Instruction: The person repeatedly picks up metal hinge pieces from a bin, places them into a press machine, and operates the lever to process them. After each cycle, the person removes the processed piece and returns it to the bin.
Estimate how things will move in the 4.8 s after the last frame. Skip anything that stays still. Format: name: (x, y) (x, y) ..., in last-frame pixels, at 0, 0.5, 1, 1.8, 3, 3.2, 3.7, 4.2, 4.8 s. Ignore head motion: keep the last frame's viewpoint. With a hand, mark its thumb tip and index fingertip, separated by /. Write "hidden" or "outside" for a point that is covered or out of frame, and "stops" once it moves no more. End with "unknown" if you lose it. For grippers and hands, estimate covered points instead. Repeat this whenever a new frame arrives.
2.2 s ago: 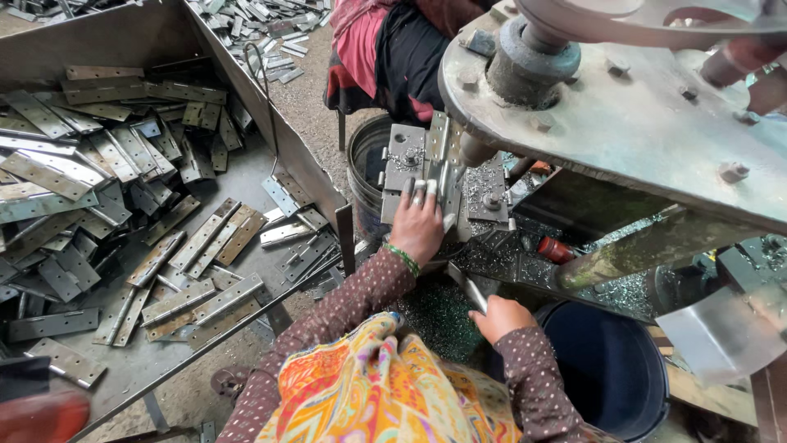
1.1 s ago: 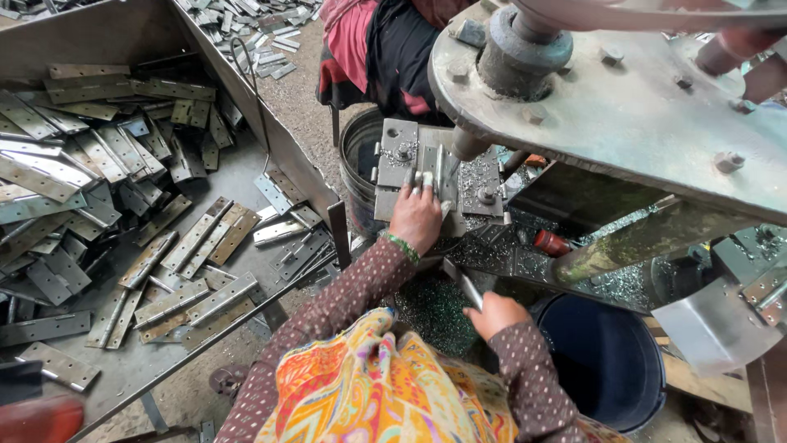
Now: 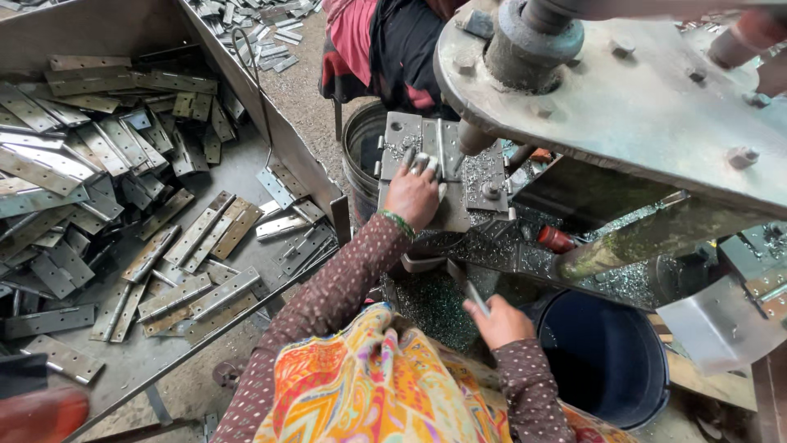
metal machine lever handle: (471, 293) (481, 296) (481, 296) (460, 307) (458, 305) (463, 301) (463, 305) (471, 295) (468, 299)
steel hinge: (440, 149) (477, 254) (402, 184) (440, 196) (441, 160) (440, 162) (436, 142) (447, 147) (447, 147)
tarnished greenish steel hinge: (237, 231) (237, 231) (237, 231) (237, 231) (237, 231) (237, 231) (237, 231) (207, 237) (239, 210)
left hand: (436, 192)/(429, 191) (457, 269)/(460, 259) (429, 205)/(435, 189) (443, 223)/(431, 194) (438, 200)/(434, 187) (432, 213)/(428, 201) (427, 209)/(421, 207) (229, 251)/(227, 226) (230, 234)/(205, 214)
right hand: (470, 306)/(490, 315) (514, 276)/(531, 268) (506, 282)/(522, 275) (454, 326)/(476, 325) (453, 321)/(471, 318) (457, 322)/(480, 318) (456, 327)/(473, 329) (475, 320)/(496, 319) (470, 320)/(494, 325)

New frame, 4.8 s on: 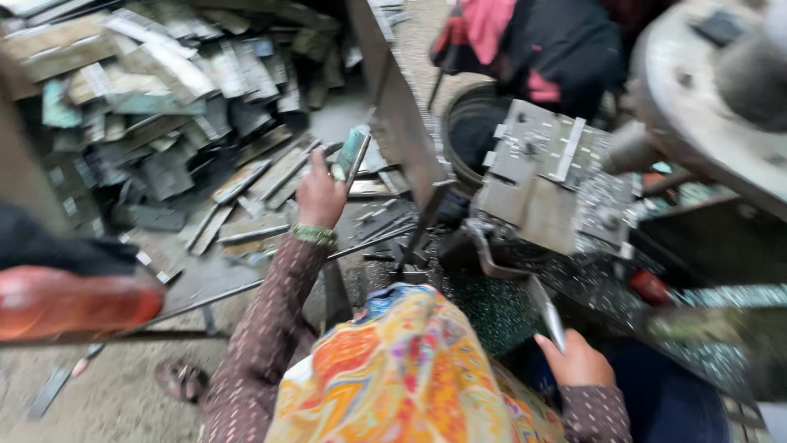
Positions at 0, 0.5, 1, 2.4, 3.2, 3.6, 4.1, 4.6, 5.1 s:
metal machine lever handle: (550, 319) (563, 317) (538, 327) (542, 321) (543, 321) (546, 322) (539, 318) (534, 324) (585, 334)
steel hinge: (569, 150) (569, 150) (571, 134) hidden hidden hidden hidden hidden hidden
tarnished greenish steel hinge: (352, 159) (569, 223) (577, 201) (576, 195) (579, 177) (580, 174) (579, 153) (588, 152) (592, 262)
left hand: (335, 178)/(318, 152) (539, 269)/(539, 228) (562, 229)/(548, 208) (546, 225)/(544, 214) (547, 220)/(550, 206) (545, 213)/(545, 206) (548, 193)/(544, 190) (550, 194)/(545, 191) (556, 282)/(564, 264)
right hand: (541, 339)/(564, 352) (545, 334)/(571, 342) (528, 338)/(546, 342) (533, 339)/(548, 344) (531, 338)/(549, 345) (534, 340)/(553, 348) (530, 336)/(547, 342) (520, 340)/(536, 346) (611, 315)/(619, 314)

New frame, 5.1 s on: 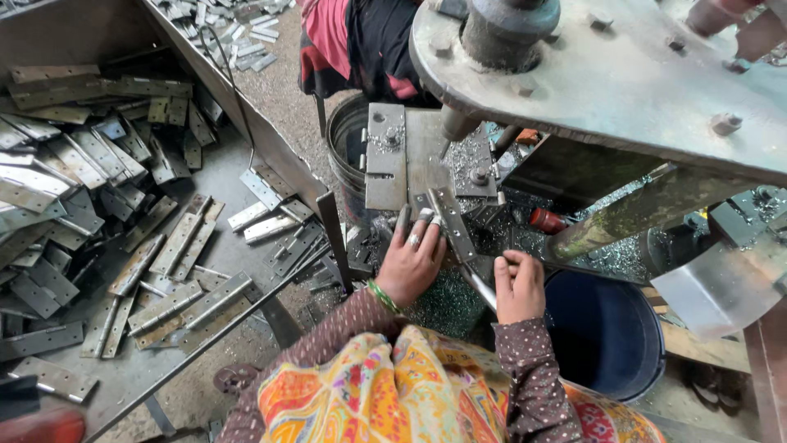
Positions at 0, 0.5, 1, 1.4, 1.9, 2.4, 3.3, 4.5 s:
metal machine lever handle: (482, 288) (482, 288) (466, 283) (463, 278) (454, 292) (460, 284) (463, 272) (463, 285)
tarnished greenish steel hinge: (448, 224) (397, 184) (426, 200) (428, 189) (427, 182) (426, 165) (427, 152) (424, 134)
left hand: (439, 252)/(440, 234) (422, 210)/(424, 186) (436, 237)/(422, 214) (428, 219)/(419, 203) (430, 224)/(418, 199) (429, 197)/(418, 179) (422, 193)/(420, 184) (343, 225)/(340, 210)
right hand: (499, 260)/(508, 257) (500, 266)/(510, 261) (482, 273)/(497, 269) (454, 307)/(482, 298) (454, 314)/(470, 310) (455, 307)/(474, 305) (461, 299)/(481, 296) (464, 306)/(484, 304)

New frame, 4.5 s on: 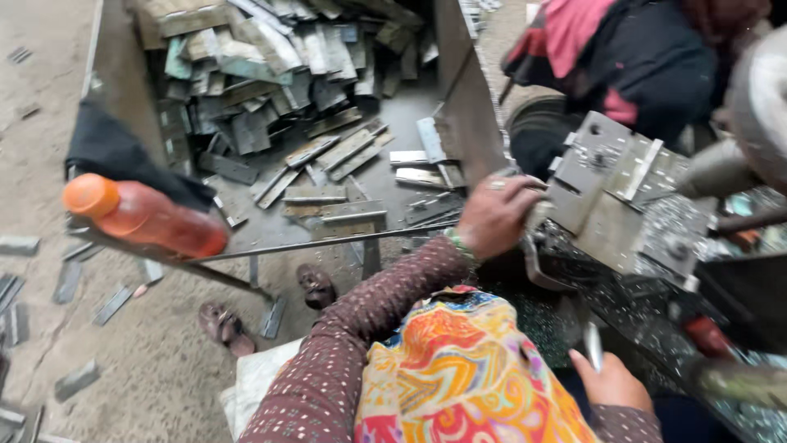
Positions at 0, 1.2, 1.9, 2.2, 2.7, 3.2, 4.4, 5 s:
metal machine lever handle: (592, 340) (611, 346) (597, 344) (610, 343) (580, 350) (576, 350) (575, 342) (626, 360)
tarnished greenish steel hinge: (642, 171) (642, 171) (642, 171) (664, 154) (676, 156) hidden hidden hidden
steel hinge: hidden (627, 229) (645, 231) (647, 222) (648, 231) (648, 211) (673, 171) (644, 284)
left hand: (530, 213)/(540, 199) (599, 259)/(618, 235) (618, 280)/(619, 249) (630, 272)/(626, 239) (617, 274)/(622, 241) (622, 240)/(621, 221) (633, 213)/(627, 205) (617, 309)/(621, 294)
right hand: (575, 358)/(595, 370) (591, 360)/(614, 377) (579, 363)/(597, 373) (585, 360)/(608, 373) (561, 363)/(576, 376) (562, 362)/(579, 371) (563, 357)/(580, 365) (647, 350)/(659, 358)

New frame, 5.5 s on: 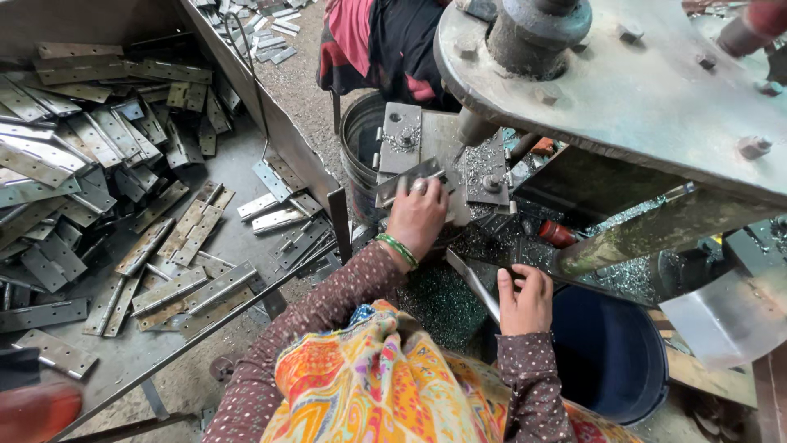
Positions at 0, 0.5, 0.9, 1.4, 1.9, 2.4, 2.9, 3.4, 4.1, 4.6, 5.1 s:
metal machine lever handle: (477, 285) (472, 282) (462, 292) (458, 305) (460, 296) (472, 283) (471, 289) (476, 284) (470, 291) (477, 285) (478, 279)
steel hinge: (411, 182) (444, 191) (441, 179) (440, 173) (445, 152) (443, 137) stops
steel hinge: (221, 288) (221, 288) (221, 288) (221, 288) (221, 288) (221, 288) (221, 288) (212, 291) (270, 193) (418, 189) (448, 205)
left hand: (444, 204)/(441, 185) (449, 227)/(436, 205) (440, 223)/(430, 205) (438, 204)/(430, 190) (445, 188)/(436, 176) (437, 180)/(432, 175) (387, 241)/(379, 225) (233, 291)/(226, 263) (265, 213)/(257, 175) (430, 226)/(408, 184) (460, 246)/(440, 208)
right hand: (501, 272)/(517, 270) (479, 283)/(498, 279) (456, 313)/(472, 304) (457, 320)/(474, 315) (459, 311)/(479, 311) (468, 306)/(489, 306) (472, 309)/(490, 311) (478, 307)/(499, 308) (468, 313)/(491, 315) (474, 308)/(495, 308) (477, 303)/(495, 299)

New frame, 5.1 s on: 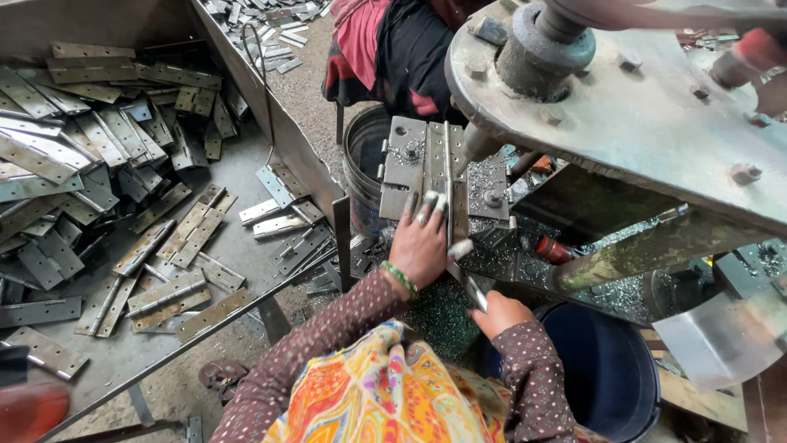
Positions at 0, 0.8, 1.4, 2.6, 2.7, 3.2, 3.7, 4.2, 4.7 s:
metal machine lever handle: (473, 289) (467, 296) (469, 286) (458, 306) (457, 310) (478, 300) (476, 298) (466, 291) (458, 306)
steel hinge: (446, 149) (446, 139) (444, 125) hidden hidden hidden hidden hidden hidden
steel hinge: (448, 215) (445, 201) (442, 182) (446, 149) (450, 153) (458, 232) (409, 193) (443, 213) (442, 201)
left hand: (458, 255)/(440, 218) (442, 237)/(438, 214) (438, 219)/(432, 209) (438, 187)/(434, 184) (436, 189)/(432, 188) (447, 259)/(449, 238) (441, 222)/(443, 206) (452, 242)/(437, 210) (443, 231)/(432, 202)
right hand: (472, 313)/(490, 310) (466, 320)/(483, 319) (467, 312)/(485, 312) (460, 325)/(476, 324) (454, 326)/(468, 325) (491, 282)/(501, 287) (497, 286)/(506, 290) (467, 301)/(483, 300) (457, 325)/(474, 322)

